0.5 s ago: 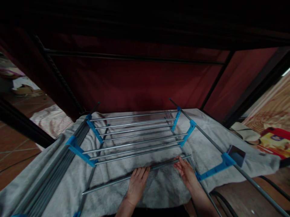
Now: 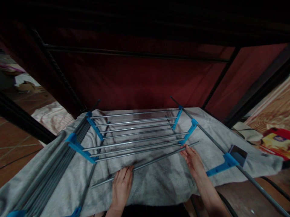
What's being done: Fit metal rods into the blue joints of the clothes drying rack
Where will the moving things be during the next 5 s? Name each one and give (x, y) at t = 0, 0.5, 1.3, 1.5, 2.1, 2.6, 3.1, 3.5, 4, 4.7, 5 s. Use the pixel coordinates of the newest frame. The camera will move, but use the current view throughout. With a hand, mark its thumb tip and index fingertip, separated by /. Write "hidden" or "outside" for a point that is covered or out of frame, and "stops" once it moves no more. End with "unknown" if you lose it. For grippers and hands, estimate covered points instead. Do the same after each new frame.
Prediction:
left hand: (130, 173)/(134, 167) (134, 174)/(141, 166) (139, 171)/(143, 164) (138, 171)/(144, 165) (137, 169)/(143, 164) (136, 171)/(142, 165) (135, 170)/(140, 164) (128, 168)/(132, 163) (128, 169)/(131, 162) stops
right hand: (186, 146)/(185, 147) (186, 145)/(185, 145) (183, 145)/(182, 145) (180, 152)/(180, 152) (177, 159)/(176, 159) (177, 160)/(178, 161) (179, 161)/(180, 161) (182, 160)/(182, 160) stops

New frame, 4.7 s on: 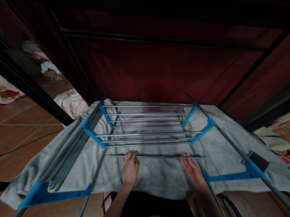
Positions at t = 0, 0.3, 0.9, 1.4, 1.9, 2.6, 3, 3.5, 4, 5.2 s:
left hand: (134, 160)/(138, 155) (133, 160)/(138, 154) (133, 159)/(137, 154) (132, 160)/(138, 156) (133, 160)/(138, 156) (133, 159)/(138, 155) (132, 159)/(137, 155) (133, 159)/(138, 155) (132, 160)/(137, 156) (126, 163)/(131, 157)

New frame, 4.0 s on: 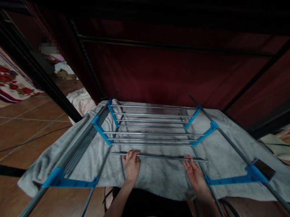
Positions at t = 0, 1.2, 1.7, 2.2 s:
left hand: (135, 158)/(140, 154) (129, 160)/(134, 154) (130, 160)/(134, 155) (131, 159)/(133, 152)

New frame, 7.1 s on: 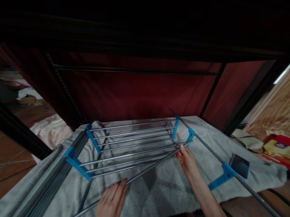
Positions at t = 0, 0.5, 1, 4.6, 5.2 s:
silver metal rod: (146, 171) (146, 165) (144, 163) (139, 148) (141, 145)
left hand: (124, 192)/(128, 181) (127, 182)/(130, 173) (127, 178)/(130, 170) (74, 165)/(77, 150) (62, 167)/(65, 162)

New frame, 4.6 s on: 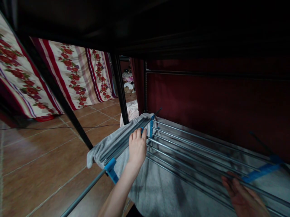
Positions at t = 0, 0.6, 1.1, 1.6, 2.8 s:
silver metal rod: (193, 159) (194, 157) (195, 158) (199, 161) (194, 188)
left hand: (142, 139)/(146, 130) (137, 136)/(138, 133) (140, 135)/(140, 130) (144, 136)/(147, 132) (152, 172)/(159, 174)

